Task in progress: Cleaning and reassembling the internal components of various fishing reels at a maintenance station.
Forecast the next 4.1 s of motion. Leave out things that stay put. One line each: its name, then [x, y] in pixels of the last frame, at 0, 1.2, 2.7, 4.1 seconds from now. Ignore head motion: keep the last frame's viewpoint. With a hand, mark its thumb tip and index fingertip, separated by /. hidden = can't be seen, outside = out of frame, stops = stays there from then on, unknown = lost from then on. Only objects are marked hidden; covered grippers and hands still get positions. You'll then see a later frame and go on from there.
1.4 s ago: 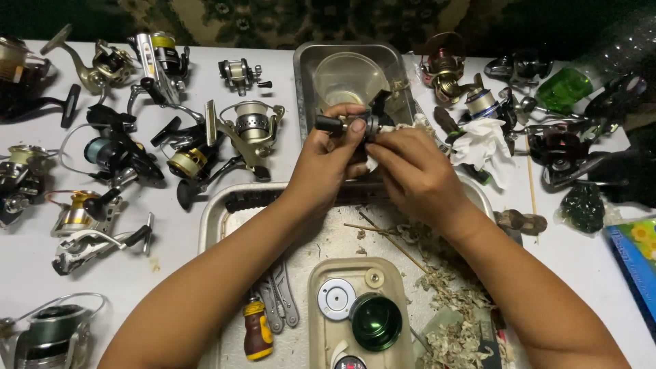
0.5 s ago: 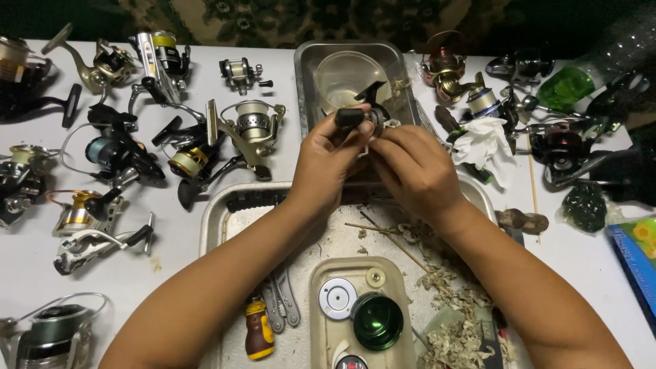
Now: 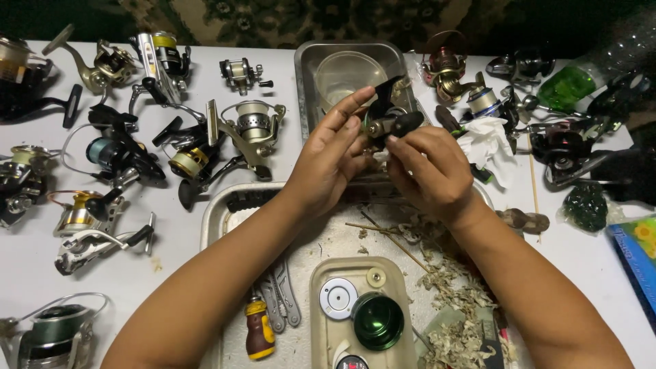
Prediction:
soiled wad of tissue: [380, 158] [370, 139] [391, 161] [391, 165]
left hand: [362, 120]/[375, 84] [368, 137]/[355, 100] [377, 142]/[352, 89] [370, 142]/[348, 98]
right hand: [391, 147]/[390, 141] [382, 145]/[387, 132] [400, 148]/[400, 135] [388, 144]/[395, 155]

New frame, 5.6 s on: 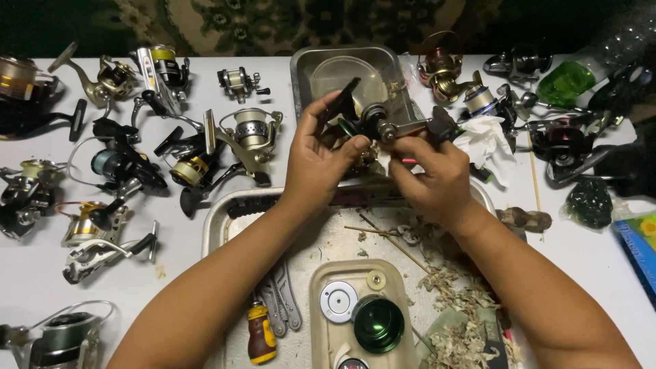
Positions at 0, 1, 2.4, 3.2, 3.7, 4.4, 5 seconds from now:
black and green fishing reel: [366, 125] [373, 140] [362, 134] [371, 166] stops
soiled wad of tissue: [371, 159] [398, 158] [434, 126] [388, 148] [395, 160] [405, 172] [406, 144]
left hand: [366, 141]/[337, 93] [383, 159]/[367, 111] [351, 137]/[332, 89] [362, 139]/[378, 125] [342, 128]/[377, 146] [333, 140]/[372, 133] [335, 130]/[373, 143]
right hand: [383, 155]/[382, 149] [378, 168]/[390, 144] [429, 131]/[430, 118] [405, 146]/[395, 144] [386, 163]/[382, 155] [394, 161]/[394, 157] [401, 143]/[405, 126]

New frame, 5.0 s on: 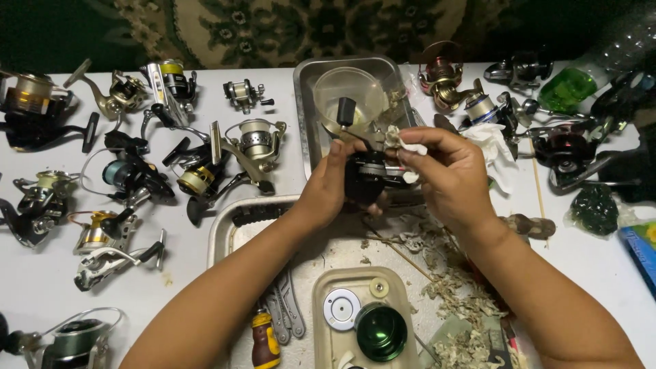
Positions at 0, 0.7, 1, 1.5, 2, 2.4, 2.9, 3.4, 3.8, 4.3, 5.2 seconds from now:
black and green fishing reel: [366, 172] [365, 165] [365, 168] [366, 164] [367, 168] [364, 165] [361, 159] [360, 165] [360, 167] [362, 176] [374, 189]
soiled wad of tissue: [404, 152] [411, 147] [378, 163] [374, 159] [374, 160] [373, 162] [410, 166] [377, 172] [421, 177] [425, 142] [390, 196]
left hand: [334, 139]/[372, 151] [389, 179]/[373, 143] [388, 191]/[378, 146] [373, 189]/[370, 139] [383, 188]/[370, 146] [375, 188]/[368, 140] [384, 176]/[367, 142] [376, 190]/[371, 145] [390, 185]/[371, 141] [385, 206]/[378, 150] [385, 207]/[388, 168]
right hand: [399, 151]/[403, 135] [399, 157]/[409, 144] [385, 172]/[384, 172] [380, 182]/[373, 167] [388, 183]/[383, 168] [391, 182]/[379, 165] [423, 174]/[407, 160] [388, 180]/[392, 178] [427, 161]/[415, 156] [419, 151]/[420, 133] [396, 205]/[389, 195]

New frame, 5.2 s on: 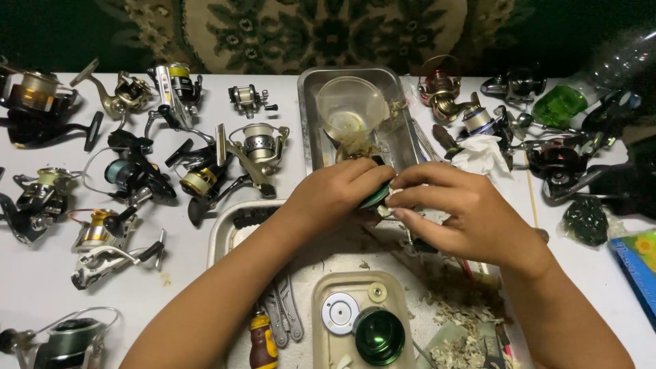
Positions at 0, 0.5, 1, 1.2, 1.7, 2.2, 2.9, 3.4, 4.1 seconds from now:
black and green fishing reel: [375, 197] [377, 200] [367, 177] [364, 171] [366, 171] [363, 171] [366, 179] [356, 164] [359, 171]
soiled wad of tissue: [392, 203] [386, 212] [531, 177] [393, 191] [376, 167] hidden hidden [386, 171] [387, 162]
left hand: [385, 214]/[389, 176] [382, 229]/[391, 179] [387, 202]/[383, 165] [384, 192]/[376, 157] [377, 195]/[365, 151] [370, 194]/[363, 156] [380, 202]/[368, 163] [377, 182]/[362, 150] [384, 186]/[372, 147]
right hand: [397, 212]/[391, 202] [392, 217]/[395, 213] [565, 173]/[583, 163] [394, 202]/[398, 182] [384, 184]/[383, 167] [371, 175]/[380, 174] [382, 177]/[384, 177] [396, 168]/[397, 174] [391, 162]/[389, 166]

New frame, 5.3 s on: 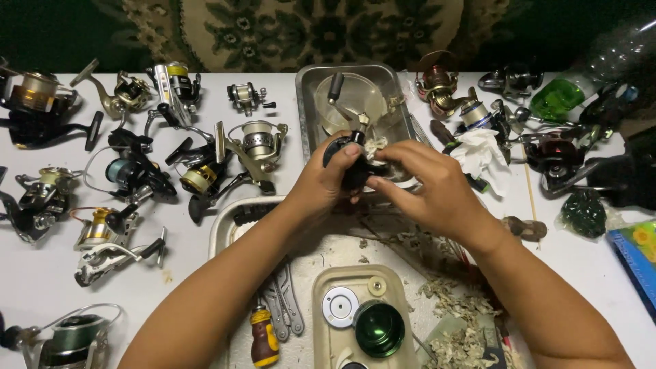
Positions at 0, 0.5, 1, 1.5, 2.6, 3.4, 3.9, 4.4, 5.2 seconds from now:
black and green fishing reel: [352, 164] [366, 168] [365, 164] [376, 152] [363, 155] [350, 153] [359, 162] [355, 156] [351, 155]
soiled wad of tissue: [376, 149] [389, 154] [460, 154] [371, 166] [362, 183] [366, 182] [387, 168] [384, 164] [408, 139]
left hand: [357, 144]/[364, 149] [357, 131]/[382, 158] [347, 145]/[380, 157] [363, 154]/[373, 136] [353, 178]/[359, 149] [335, 169]/[336, 143] [347, 169]/[353, 146] [340, 160]/[350, 141] [326, 137]/[352, 130]
right hand: [373, 181]/[375, 158] [398, 154]/[386, 147] [479, 124]/[476, 127] [382, 170]/[376, 165] [368, 196]/[365, 192] [374, 187]/[373, 180] [380, 169]/[375, 159] [382, 172]/[380, 164] [408, 149]/[408, 137]

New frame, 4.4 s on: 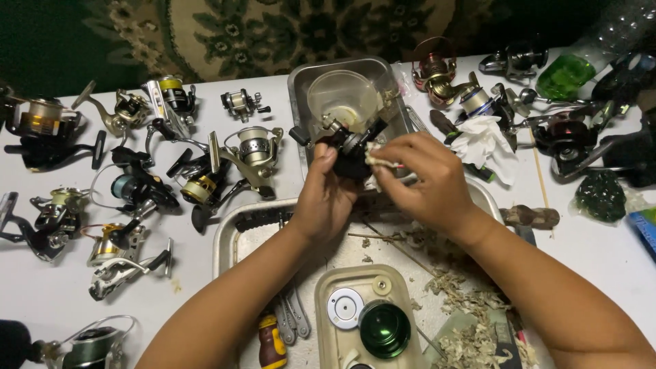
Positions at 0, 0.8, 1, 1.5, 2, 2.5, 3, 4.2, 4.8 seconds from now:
black and green fishing reel: [350, 154] [342, 154] [346, 158] [354, 164] [348, 170] [348, 168] [354, 156] [345, 163] [344, 162]
soiled wad of tissue: [376, 160] [399, 133] [385, 159] [376, 165] [358, 171] [367, 156] hidden [371, 156] [373, 158]
left hand: [334, 159]/[344, 139] [314, 138]/[341, 128] [309, 134]/[357, 138] [336, 134]/[368, 150] [355, 138]/[379, 168] [340, 135]/[362, 152] [345, 135]/[367, 124] [323, 137]/[352, 136] [319, 137]/[348, 134]
right hand: [375, 169]/[372, 161] [399, 143]/[399, 131] [382, 159]/[379, 145] [376, 180]/[371, 168] [359, 185]/[356, 181] [363, 176]/[360, 166] [370, 182]/[364, 181] [378, 168]/[367, 161] [377, 174]/[370, 168]

